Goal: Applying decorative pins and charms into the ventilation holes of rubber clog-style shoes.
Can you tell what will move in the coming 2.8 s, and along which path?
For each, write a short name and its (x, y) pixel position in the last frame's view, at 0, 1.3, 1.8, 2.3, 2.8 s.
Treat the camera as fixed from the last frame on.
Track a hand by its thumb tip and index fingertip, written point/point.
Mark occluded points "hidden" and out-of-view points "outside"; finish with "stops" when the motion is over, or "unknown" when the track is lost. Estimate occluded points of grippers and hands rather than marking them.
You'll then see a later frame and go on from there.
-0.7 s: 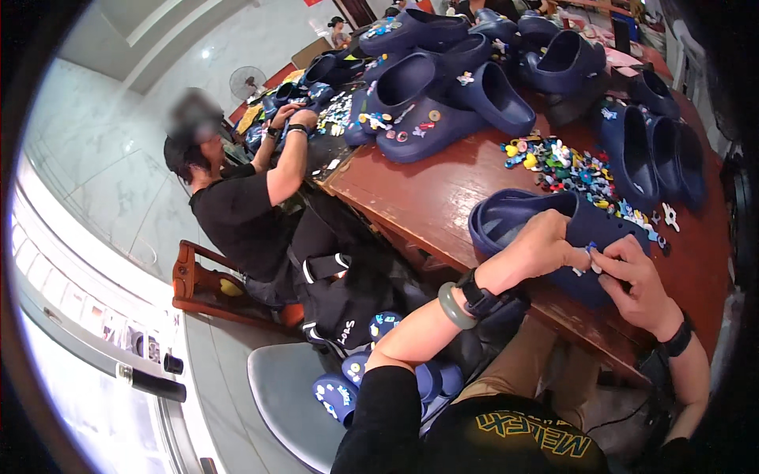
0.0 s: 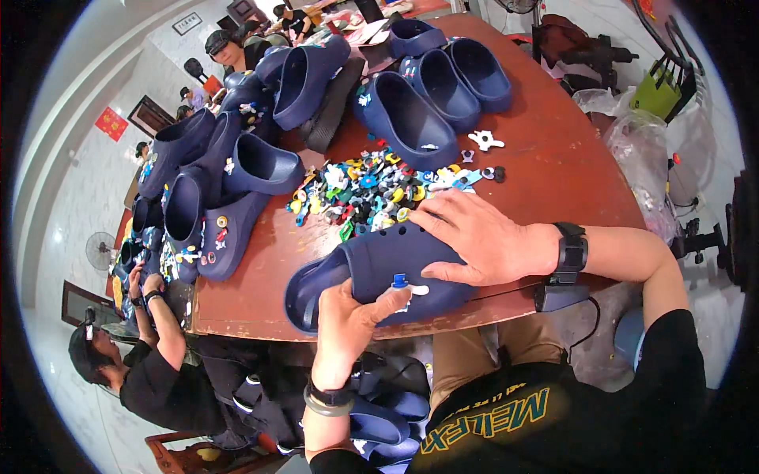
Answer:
round yellow and white charm: hidden (396, 193) (382, 244) (388, 228) (392, 218)
blue and white charm: (406, 286) (405, 311) (409, 307) (408, 285) (404, 279)
left hand: (407, 291)/(399, 275) (406, 320)/(395, 304) (408, 318)/(395, 300) (407, 292)/(394, 281) (405, 285)/(395, 272)
right hand: (431, 274)/(415, 215) (403, 195)/(403, 196) (378, 242)/(381, 241) (397, 233)/(388, 224) (403, 223)/(384, 216)

